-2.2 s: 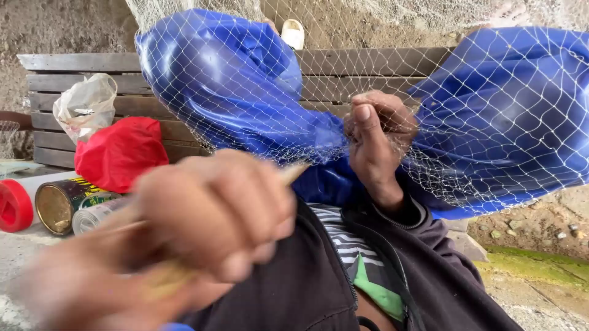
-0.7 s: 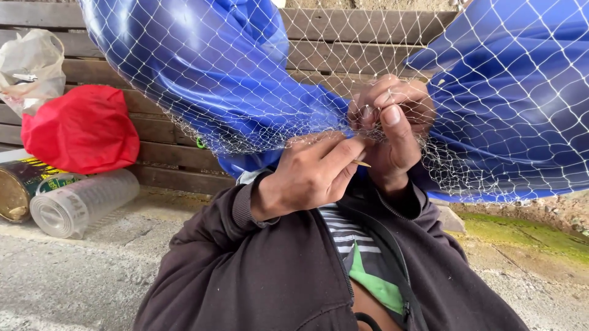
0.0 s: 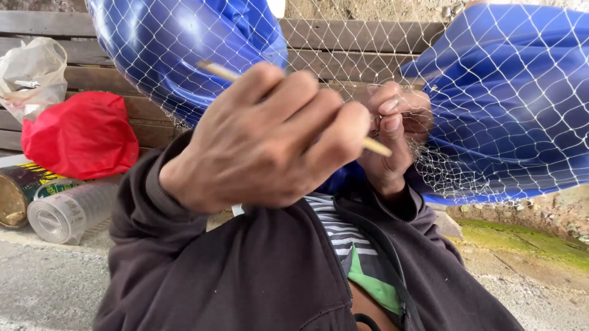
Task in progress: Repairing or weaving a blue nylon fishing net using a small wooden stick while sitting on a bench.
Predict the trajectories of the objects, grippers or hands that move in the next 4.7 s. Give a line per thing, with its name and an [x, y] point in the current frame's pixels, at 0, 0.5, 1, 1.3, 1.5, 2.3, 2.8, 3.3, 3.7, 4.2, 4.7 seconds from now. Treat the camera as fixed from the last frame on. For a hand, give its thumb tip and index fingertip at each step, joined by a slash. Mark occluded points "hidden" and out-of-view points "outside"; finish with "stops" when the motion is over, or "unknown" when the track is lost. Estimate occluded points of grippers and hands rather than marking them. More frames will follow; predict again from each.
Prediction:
wooden netting needle: [294, 109] [309, 56] [308, 63] [304, 57] [311, 64] [282, 160] [291, 182] [283, 143] [286, 143] [293, 143] [342, 151]
nylon fishing net: [373, 85] [380, 83] [380, 81] [380, 79] [381, 79] [384, 84] [370, 84] [374, 85] [375, 88] [386, 86] [378, 82]
left hand: [344, 115]/[352, 110] [356, 83]/[361, 96] [362, 71]/[373, 86] [371, 70]/[371, 83] [366, 75]/[370, 89] [338, 161]/[320, 117] [333, 169]/[336, 178] [329, 128]/[336, 134] [333, 125]/[339, 136] [338, 124]/[347, 134] [393, 129]/[383, 136]
right hand: [393, 118]/[387, 116] [393, 119]/[390, 117] [394, 115]/[370, 98] [392, 116]/[391, 116] [391, 115]/[387, 117] [382, 112]/[375, 112] [369, 141]/[366, 133] [368, 126]/[369, 125] [369, 123]/[366, 122] [371, 126]/[384, 121] [366, 133]/[358, 122]

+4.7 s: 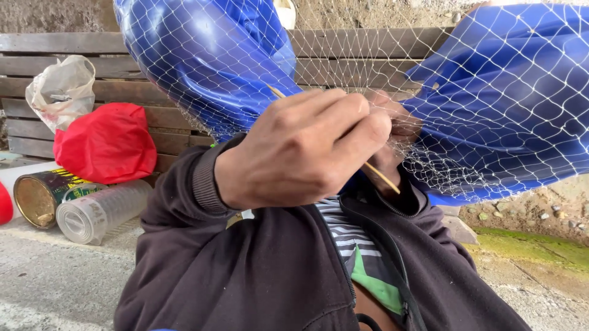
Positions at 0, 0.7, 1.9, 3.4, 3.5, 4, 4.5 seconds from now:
wooden netting needle: [333, 140] [293, 86] [290, 131] [277, 87] [277, 87] [282, 88] [283, 88]
nylon fishing net: [375, 81] [381, 79] [360, 85] stops
left hand: [379, 117]/[371, 125] [338, 93]/[346, 97] [320, 137]/[313, 141] [340, 84]/[342, 71] [339, 82]/[342, 71] [343, 77]/[349, 70] [347, 77]/[349, 70]
right hand: [365, 130]/[358, 120] [369, 122]/[371, 119] [363, 115]/[366, 113] [361, 116]/[360, 112] [358, 116]/[359, 109] [355, 117]/[349, 112] [354, 115]/[345, 111]

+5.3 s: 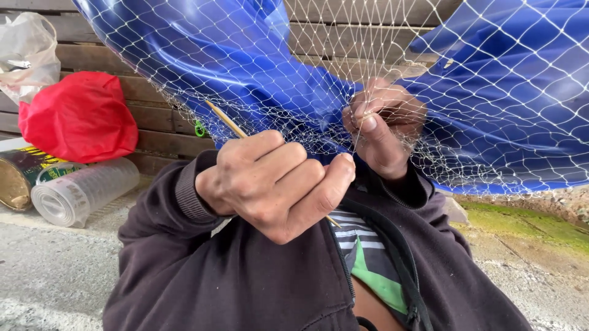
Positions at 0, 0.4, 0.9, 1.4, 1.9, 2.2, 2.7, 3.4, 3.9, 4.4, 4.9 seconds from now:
wooden netting needle: [272, 164] [293, 174] [293, 125] [292, 120] [302, 116] [306, 115] [311, 112] [304, 113] [338, 112] [313, 109] [314, 107]
left hand: [337, 159]/[345, 156] [335, 157]/[350, 135] [340, 125]/[358, 123] [335, 97]/[353, 110] [353, 93]/[364, 101] [352, 93]/[366, 100] [355, 89]/[368, 95] [352, 86]/[363, 88] [368, 111]/[374, 101] [368, 84]/[376, 87] [367, 83]/[372, 88]
right hand: [365, 115]/[362, 116] [369, 110]/[371, 111] [373, 107]/[371, 107] [390, 113]/[386, 110] [393, 113]/[391, 109] [391, 111]/[390, 110] [391, 110]/[393, 107] [388, 100]/[384, 96] [389, 112]/[391, 107] [399, 104]/[396, 104] [402, 100]/[396, 102]

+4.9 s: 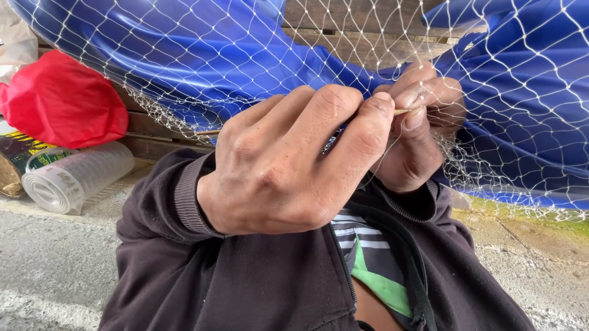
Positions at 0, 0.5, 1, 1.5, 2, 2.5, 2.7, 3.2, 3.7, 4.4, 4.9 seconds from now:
wooden netting needle: [304, 122] [302, 125] [321, 125] [317, 117] [317, 117] [314, 118] [314, 119] [308, 120] [295, 135] [322, 136] [326, 136]
left hand: [371, 95]/[377, 99] [369, 96]/[373, 97] [372, 103]/[381, 102] [384, 92]/[391, 91] [380, 94]/[390, 97] [372, 92]/[386, 92] [376, 92]/[386, 94] [376, 100]/[387, 96] [385, 106]/[370, 101] [365, 122]/[379, 111] [377, 130]/[364, 130]
right hand: [413, 107]/[406, 107] [408, 107]/[402, 105] [418, 100]/[412, 103] [420, 108]/[417, 97] [412, 109]/[405, 106] [414, 108]/[409, 103] [416, 109]/[413, 101] [411, 108]/[405, 103] [403, 101]/[402, 101] [405, 109]/[405, 103] [391, 107]/[389, 99]

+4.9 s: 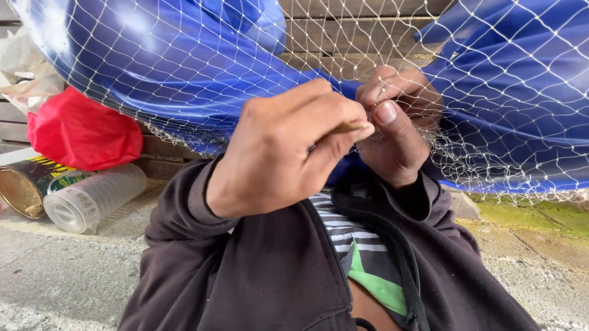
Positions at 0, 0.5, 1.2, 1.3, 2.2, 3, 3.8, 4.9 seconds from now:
wooden netting needle: [322, 133] [318, 139] [277, 106] [273, 108] [297, 126] [296, 155] [275, 108] [309, 252]
nylon fishing net: [373, 64] [375, 62] [372, 54] [371, 55] [372, 57] [366, 67] [363, 65] [352, 79]
left hand: [367, 125]/[356, 127] [367, 141]/[347, 160] [322, 92]/[386, 84] [317, 99]/[388, 94] [333, 134]/[350, 152] [321, 171]/[339, 190] [311, 113]/[351, 135] [323, 245]/[367, 249]
right hand: [381, 108]/[379, 102] [381, 106]/[378, 101] [370, 113]/[358, 88] [367, 111]/[341, 82] [375, 113]/[369, 109] [368, 117]/[366, 115] [360, 123]/[358, 120] [360, 130]/[351, 129]

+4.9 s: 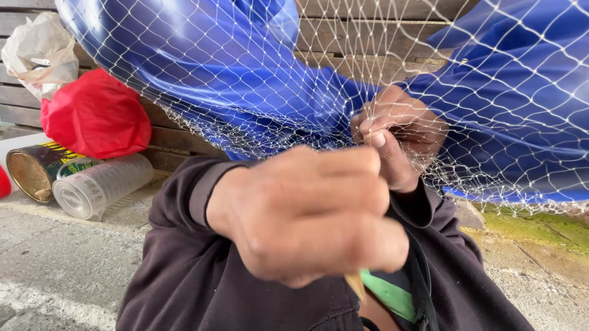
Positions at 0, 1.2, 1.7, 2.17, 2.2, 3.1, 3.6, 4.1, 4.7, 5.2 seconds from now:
wooden netting needle: [331, 244] [351, 254] [320, 208] [273, 106] [280, 102] [343, 101] [391, 284] [309, 179] [320, 219] [286, 116]
nylon fishing net: [373, 78] [392, 86] [395, 80] [406, 75] [408, 75] [420, 73] [418, 79] [406, 76] [403, 85] [410, 82]
left hand: [352, 235]/[387, 245] [396, 242]/[423, 267] [378, 211]/[378, 218] [327, 107]/[335, 106] [333, 102]/[344, 105] [384, 105]/[398, 119] outside [366, 179]/[344, 199] [373, 227]/[392, 233] [360, 131]/[371, 136]
right hand: [379, 129]/[368, 129] [381, 133]/[372, 139] [437, 116]/[427, 114] [447, 128]/[437, 118] [447, 128]/[438, 119] [443, 121]/[427, 119] [429, 121]/[424, 114] [399, 124]/[409, 107] [389, 134]/[392, 134] [425, 115]/[424, 113]

